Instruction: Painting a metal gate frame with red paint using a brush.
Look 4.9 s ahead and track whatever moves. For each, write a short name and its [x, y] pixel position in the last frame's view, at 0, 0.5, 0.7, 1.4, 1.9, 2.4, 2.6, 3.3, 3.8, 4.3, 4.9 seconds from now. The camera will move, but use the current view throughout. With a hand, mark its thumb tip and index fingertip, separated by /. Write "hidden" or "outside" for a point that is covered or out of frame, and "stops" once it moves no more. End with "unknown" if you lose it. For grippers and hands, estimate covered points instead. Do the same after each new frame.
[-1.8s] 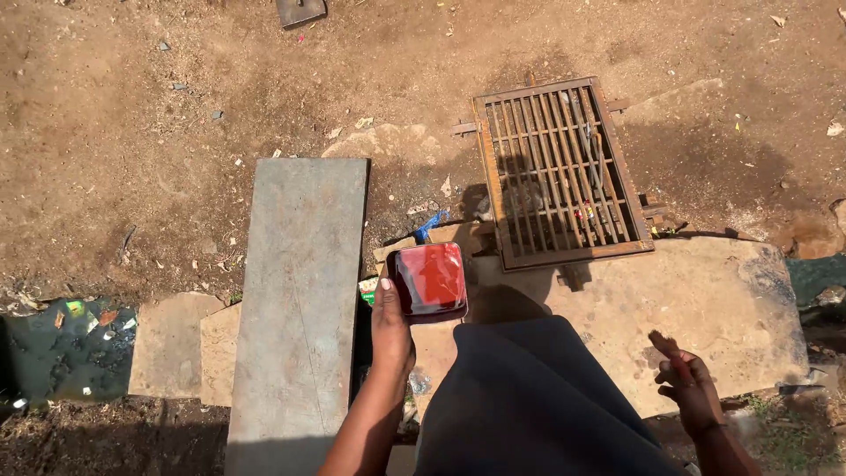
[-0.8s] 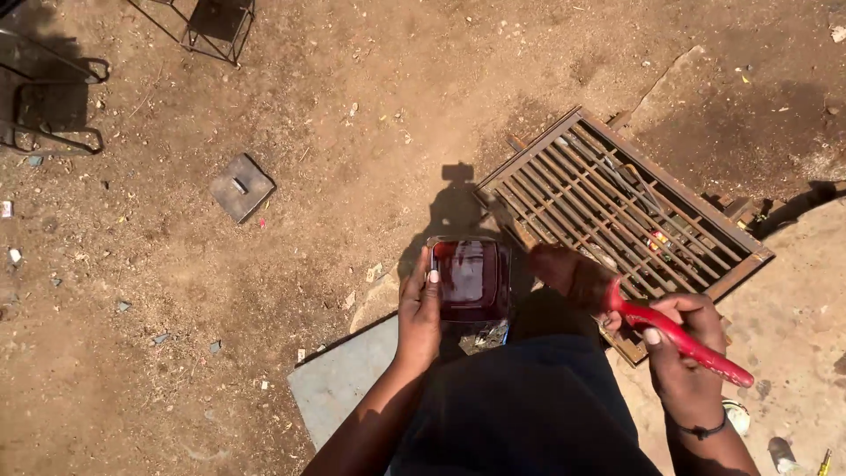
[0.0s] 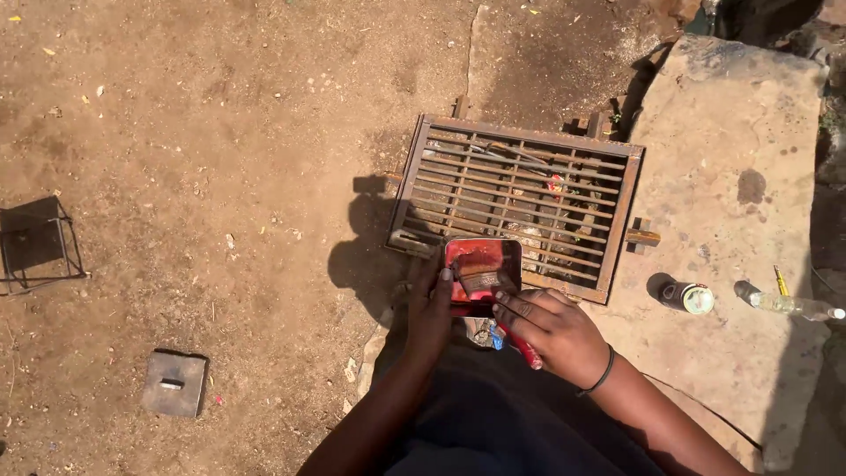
square tin of red paint: [481, 274] [552, 302] [562, 319] [580, 342] [577, 335] [582, 331] [583, 333] [601, 315] [642, 272] [620, 233] [585, 219]
red-handled paintbrush: [502, 312] [558, 347] [573, 352] [624, 366] [617, 375] [672, 404] [684, 415] [643, 404] [709, 346] [667, 292] [679, 170]
left hand: [446, 271]/[444, 249] [520, 288]/[521, 265] [536, 302]/[534, 278] [560, 324]/[558, 300] [558, 317]/[556, 292] [564, 315]/[563, 289] [562, 318]/[560, 295] [584, 300]/[575, 279] [622, 266]/[612, 247] [606, 228]/[594, 217] [572, 214]/[560, 208]
right hand: [521, 336]/[496, 308] [554, 373]/[560, 336] [574, 381]/[584, 351] [619, 370]/[625, 368] [614, 391]/[625, 374] [674, 411]/[677, 402] [690, 424]/[696, 415] [642, 439]/[644, 415] [715, 366]/[718, 356] [687, 306]/[684, 299] [674, 180]/[677, 171]

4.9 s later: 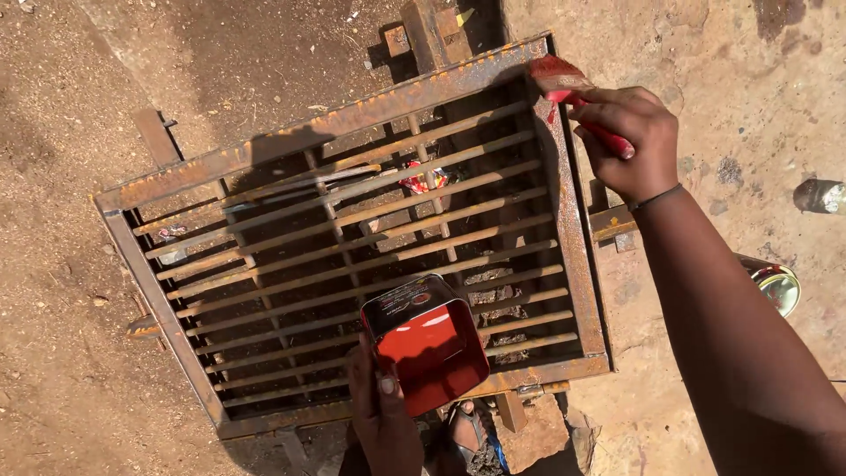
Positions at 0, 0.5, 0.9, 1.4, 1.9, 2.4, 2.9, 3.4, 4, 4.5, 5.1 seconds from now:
square tin of red paint: [424, 344] [421, 358] [407, 348] [407, 341] [410, 330] [417, 326] [424, 324] [432, 326] [445, 325] [452, 318] [454, 320]
red-handled paintbrush: [578, 103] [594, 157] [553, 79] [556, 127] [615, 217] [612, 208] [620, 254] [629, 250] [629, 297] [617, 352] [599, 353]
left hand: [381, 375]/[365, 335] [375, 393]/[357, 353] [361, 383]/[346, 345] [360, 372]/[345, 337] [363, 361]/[355, 320] [369, 355]/[367, 313] [379, 351]/[374, 311] [387, 351]/[379, 316] [405, 350]/[392, 311] [413, 347]/[394, 307] [422, 346]/[398, 310]
right hand: [579, 131]/[576, 112] [595, 171]/[594, 151] [561, 89]/[556, 74] [567, 156]/[555, 136] [615, 245]/[609, 225] [610, 236]/[611, 208] [617, 280]/[622, 259] [631, 284]/[627, 263] [629, 311]/[614, 286] [619, 393]/[606, 368] [607, 395]/[595, 369]

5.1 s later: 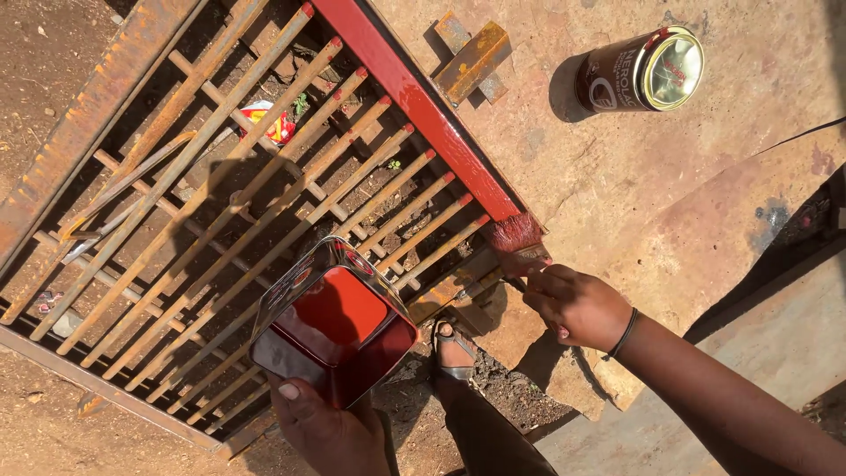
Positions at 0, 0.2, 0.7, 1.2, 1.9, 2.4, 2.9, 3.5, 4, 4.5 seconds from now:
square tin of red paint: [333, 325] [338, 328] [357, 339] [346, 373] [352, 389] [341, 396] [336, 395] [335, 408] [333, 408] [329, 416]
red-handled paintbrush: [531, 271] [559, 274] [507, 303] [553, 267] [559, 263] [498, 281] [512, 284] [457, 340] [430, 351] [438, 332]
left hand: [277, 384]/[280, 338] [282, 387]/[290, 337] [309, 396]/[313, 341] [288, 446]/[297, 386] [291, 466]/[291, 393] outside/[293, 404] outside/[275, 422] outside/[276, 420] outside/[285, 428] outside/[280, 424]
right hand: [555, 310]/[532, 290] [575, 328]/[554, 299] [516, 337]/[507, 316] [548, 292]/[547, 278] [548, 264]/[551, 258] [487, 294]/[508, 291] [502, 295]/[521, 304] [470, 371]/[465, 347] [443, 371]/[444, 354] [437, 361]/[435, 346]

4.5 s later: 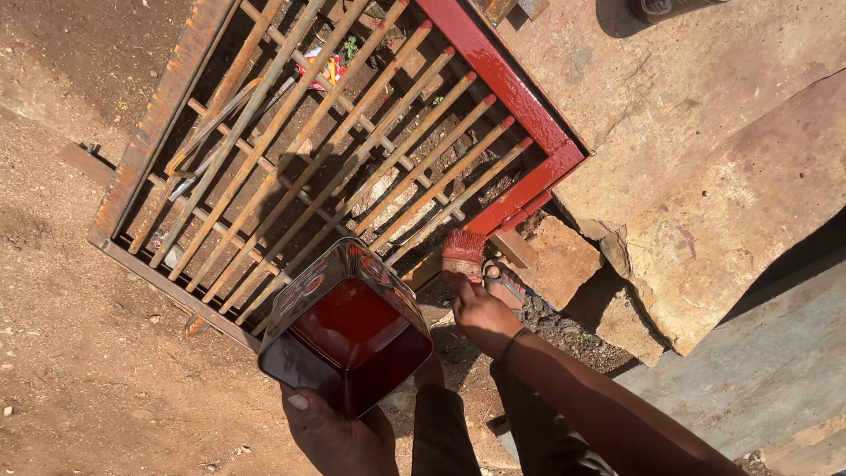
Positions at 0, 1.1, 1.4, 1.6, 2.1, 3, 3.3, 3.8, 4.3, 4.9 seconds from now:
square tin of red paint: [345, 329] [330, 332] [329, 336] [328, 330] [328, 331] [319, 330] [312, 331] [315, 331] [311, 329] [276, 337]
red-handled paintbrush: [465, 278] [471, 231] [480, 222] [519, 187] [546, 176] [457, 264] [558, 180] [521, 219] [506, 214] [477, 209]
left hand: [286, 393]/[306, 336] [266, 396]/[282, 338] [266, 399]/[280, 338] [263, 398]/[288, 338] [261, 395]/[286, 340] [254, 400]/[282, 345] [247, 403]/[271, 345] [247, 404]/[277, 340] [243, 402]/[269, 340] [212, 419]/[239, 358]
right hand: [464, 304]/[463, 291] [484, 252]/[472, 224] [492, 244]/[478, 217] [507, 224]/[507, 188] [535, 190]/[539, 173] [463, 292]/[459, 262] [554, 188]/[557, 169] [523, 241]/[500, 223] [517, 243]/[501, 216] [484, 259]/[472, 214]

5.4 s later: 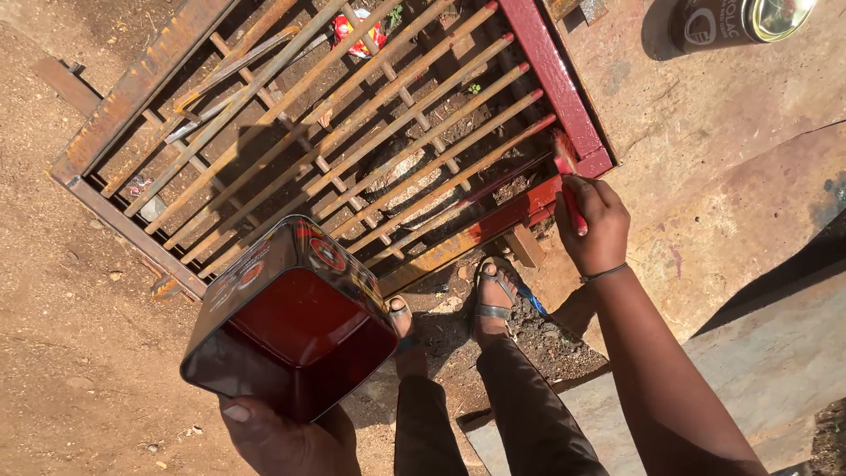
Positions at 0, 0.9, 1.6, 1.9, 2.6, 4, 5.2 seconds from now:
square tin of red paint: [291, 320] [301, 313] [303, 308] [308, 310] [316, 311] [316, 320] [329, 311]
red-handled paintbrush: [568, 181] [592, 143] [576, 179] [575, 185] [593, 177] [514, 206] [466, 235]
left hand: [220, 406]/[240, 332] [229, 393]/[250, 330] [235, 386]/[252, 319] [238, 388]/[255, 322] [250, 388]/[260, 328] [248, 408]/[261, 330] [261, 387]/[264, 319]
right hand: [559, 194]/[566, 176] [580, 150]/[587, 141] [578, 174]/[579, 169] [583, 185]/[583, 178] [600, 180]/[600, 175] [514, 205]/[521, 201] [462, 244]/[470, 235]

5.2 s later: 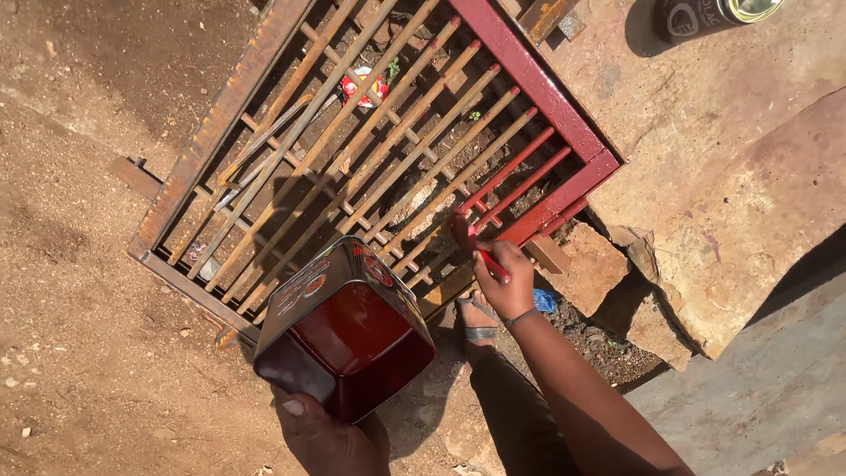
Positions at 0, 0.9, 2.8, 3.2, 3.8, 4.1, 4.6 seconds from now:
square tin of red paint: [344, 331] [306, 329] hidden [302, 326] [298, 328] [292, 331] [285, 338]
red-handled paintbrush: [478, 247] [545, 217] [501, 244] [568, 194] [476, 276] [471, 285] [509, 258]
left hand: [285, 399]/[292, 343] [259, 384]/[263, 334] unknown
right hand: [476, 257]/[482, 247] [533, 229]/[544, 222] [501, 254]/[509, 260] [549, 214]/[558, 207] [475, 287]/[485, 283] [474, 311]/[466, 294] [494, 282]/[497, 272]

